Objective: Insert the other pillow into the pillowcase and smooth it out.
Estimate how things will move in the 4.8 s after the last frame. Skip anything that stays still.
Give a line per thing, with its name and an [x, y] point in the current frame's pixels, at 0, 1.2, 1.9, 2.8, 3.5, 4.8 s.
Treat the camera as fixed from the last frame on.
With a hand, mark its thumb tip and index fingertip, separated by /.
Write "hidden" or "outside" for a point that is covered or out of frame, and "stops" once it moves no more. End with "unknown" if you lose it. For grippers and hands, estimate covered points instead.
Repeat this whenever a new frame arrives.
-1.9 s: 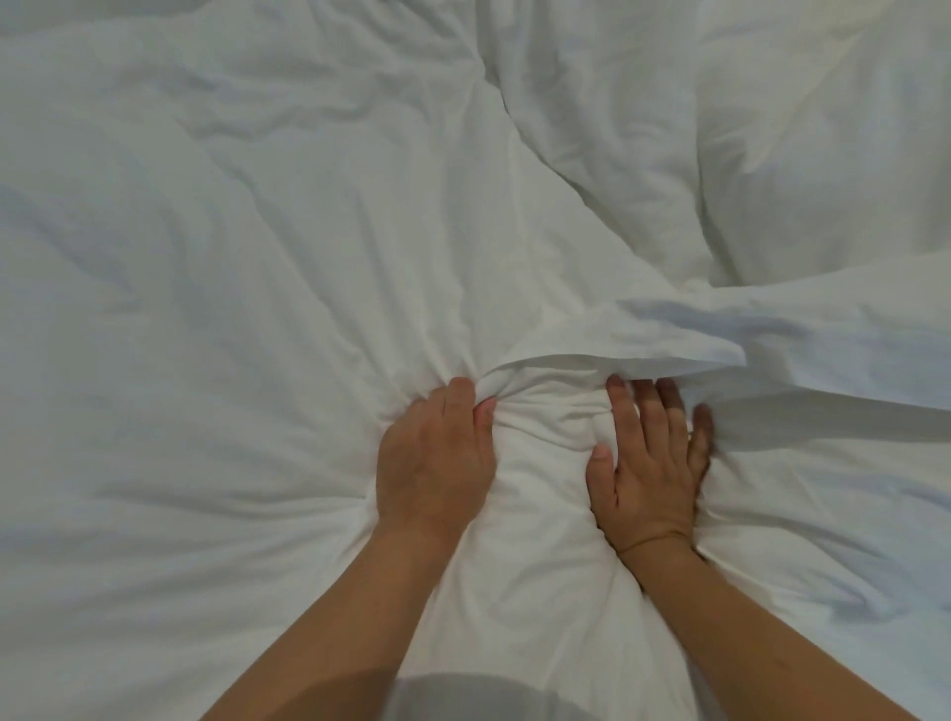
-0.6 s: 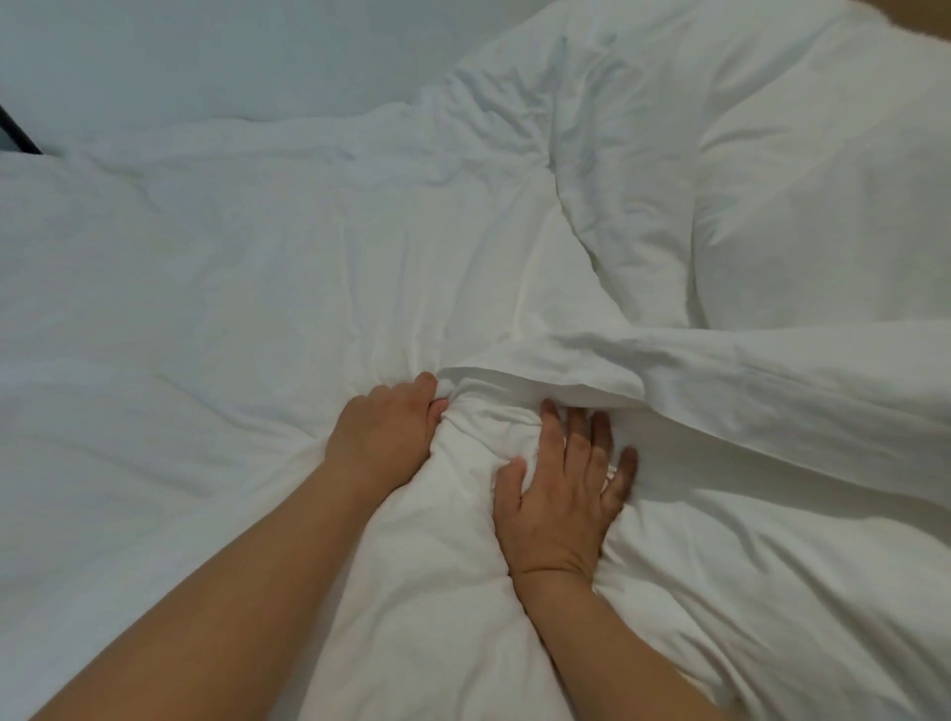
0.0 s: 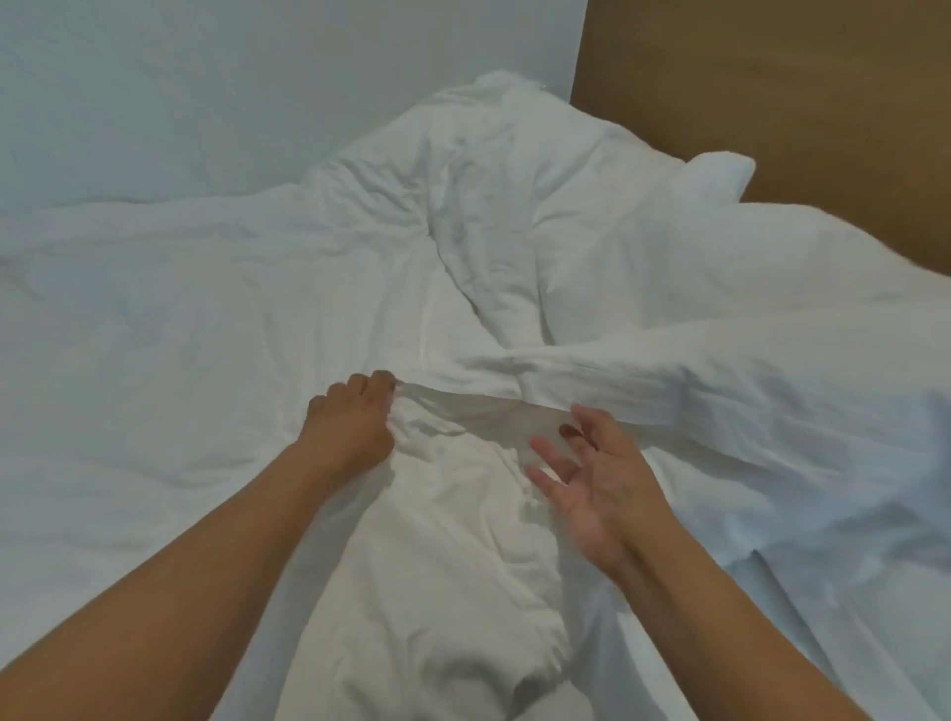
white duvet: [431, 431] [485, 379] [378, 99] [408, 230] [405, 222] [434, 222]
left hand: [371, 417]/[385, 379] [421, 285]/[404, 305] outside [345, 231]/[334, 228] [346, 220]/[337, 230] [373, 197]/[367, 215]
right hand: [567, 412]/[563, 409] [618, 290]/[643, 280] outside [448, 202]/[458, 189] [439, 155]/[441, 140] [464, 154]/[472, 161]

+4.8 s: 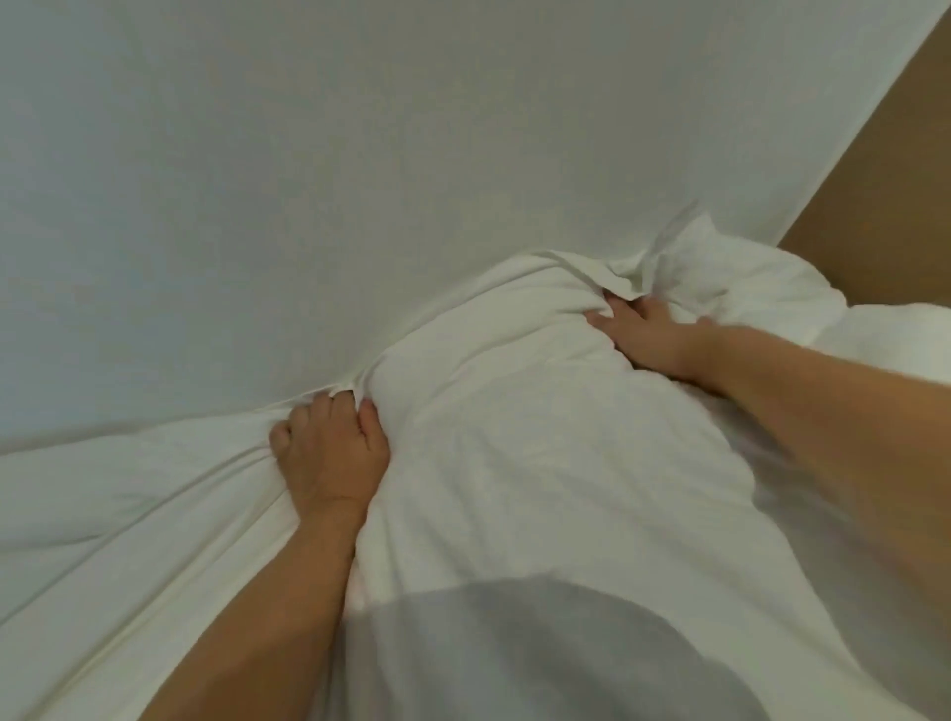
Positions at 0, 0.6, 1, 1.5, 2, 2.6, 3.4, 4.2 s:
white duvet: [505, 476] [90, 700] [95, 667] [115, 663] [64, 709] [74, 684] outside outside
left hand: [365, 406]/[352, 431] outside outside [16, 524]/[2, 574] [12, 520]/outside [8, 520]/[12, 562] outside outside
right hand: [587, 316]/[593, 314] [149, 704]/[244, 595] [203, 641]/[270, 551] [203, 636]/[269, 549] [208, 636]/[267, 547] [210, 623]/[264, 542] outside outside

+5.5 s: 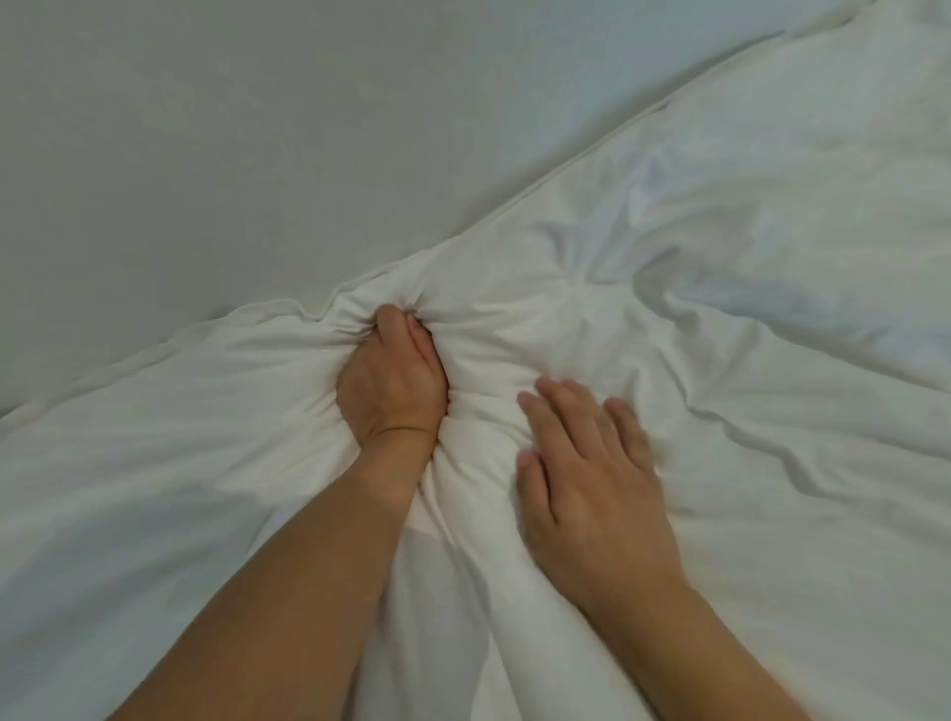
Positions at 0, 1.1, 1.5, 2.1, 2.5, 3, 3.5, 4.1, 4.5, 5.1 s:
white duvet: [490, 446] outside [164, 674] [122, 665] [109, 673] [131, 679] outside outside outside outside
left hand: [408, 313]/[400, 336] outside outside outside outside/[6, 539] outside/[17, 519] outside outside unknown
right hand: [527, 452]/[518, 395] outside [176, 574]/[182, 483] [176, 553]/[181, 463] [172, 552]/[184, 465] [181, 537]/[192, 458] outside outside unknown

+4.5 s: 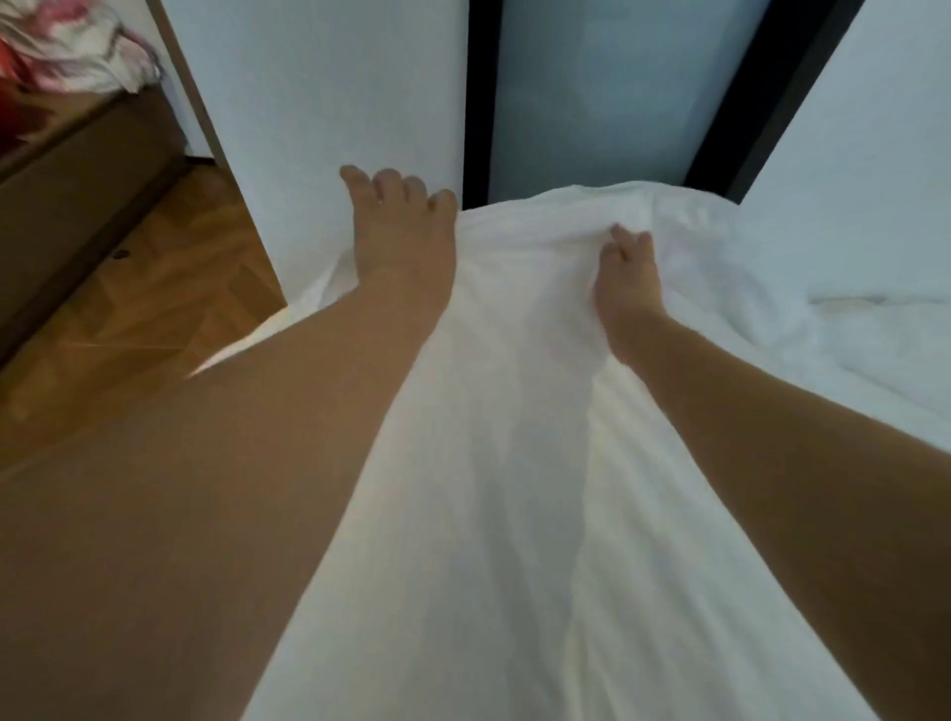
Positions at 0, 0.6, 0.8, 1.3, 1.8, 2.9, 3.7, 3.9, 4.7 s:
white duvet: [520, 446] [451, 438] [452, 439] [450, 467] [499, 585] outside outside outside outside
left hand: [416, 246]/[423, 202] [378, 320]/[371, 322] [411, 358]/[409, 351] [407, 448]/[378, 409] [299, 545]/[223, 550] outside outside outside outside
right hand: [610, 243]/[606, 234] [506, 437]/[517, 397] [512, 435]/[523, 395] [509, 429]/[521, 393] outside outside outside outside outside

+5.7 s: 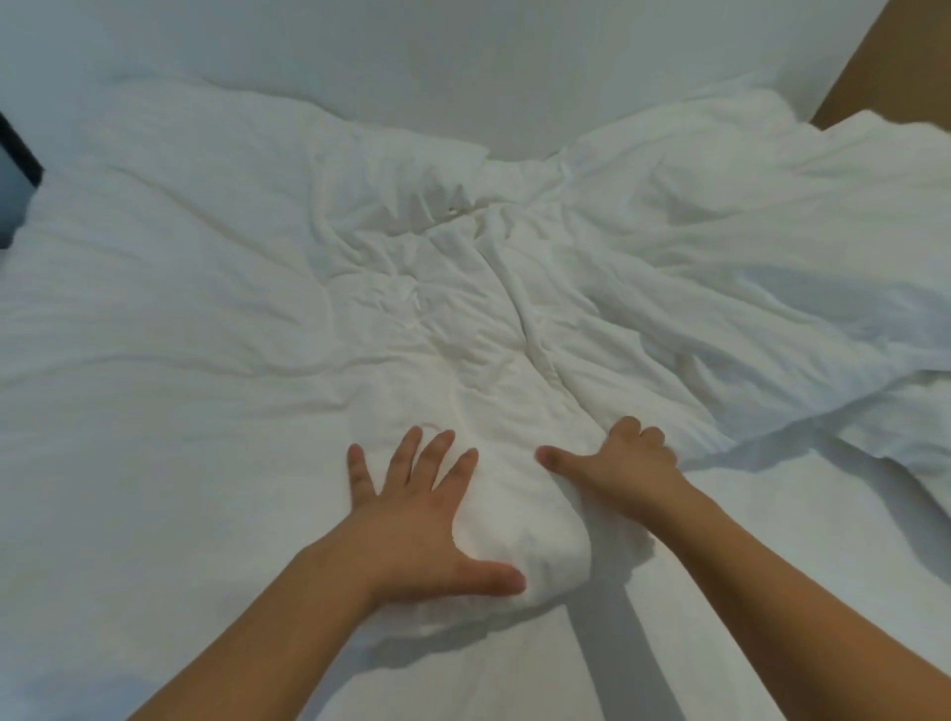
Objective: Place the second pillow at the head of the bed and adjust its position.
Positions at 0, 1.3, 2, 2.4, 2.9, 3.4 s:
white duvet: [416, 342] [736, 210] [760, 251] [647, 304] [650, 305] outside
left hand: [515, 574]/[470, 438] outside [835, 468]/[880, 350] [503, 559]/[547, 442] [382, 501]/[424, 468] outside
right hand: [539, 450]/[621, 426] outside outside [729, 359]/[696, 391] [769, 386]/[764, 390] outside

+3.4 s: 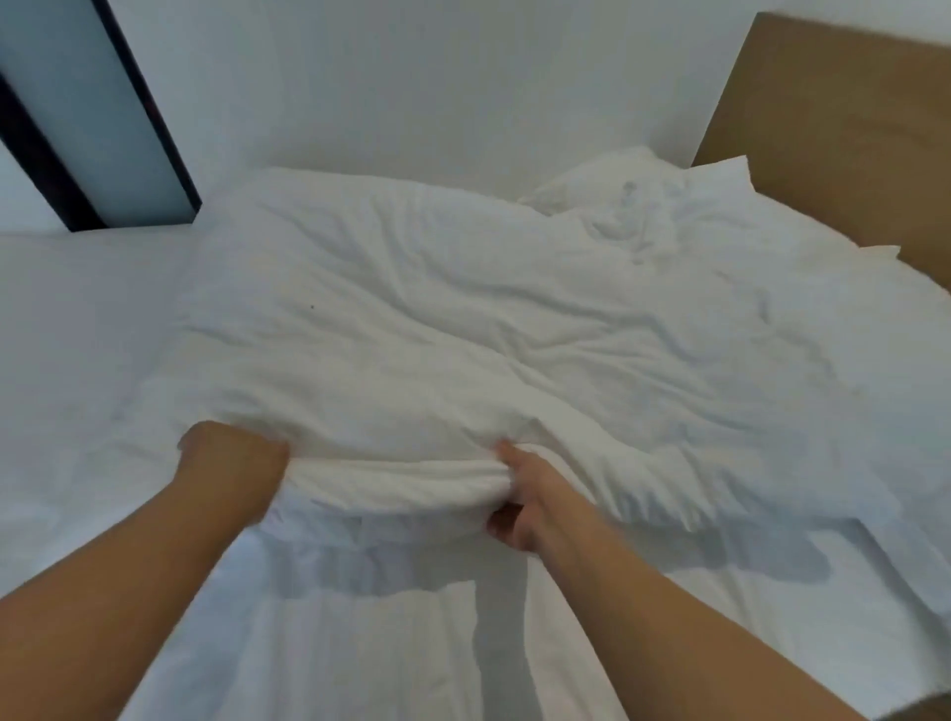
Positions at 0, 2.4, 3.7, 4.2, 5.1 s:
white duvet: [475, 357] [530, 414] [454, 423] [411, 435] [472, 429]
left hand: [256, 488]/[284, 452] [513, 577]/[518, 522] [373, 602]/[386, 577] outside/[162, 714] [605, 590]/[599, 520]
right hand: [480, 438]/[477, 457] [711, 484]/[688, 474] [564, 525]/[566, 542] [412, 564]/[423, 550] [709, 524]/[710, 533]

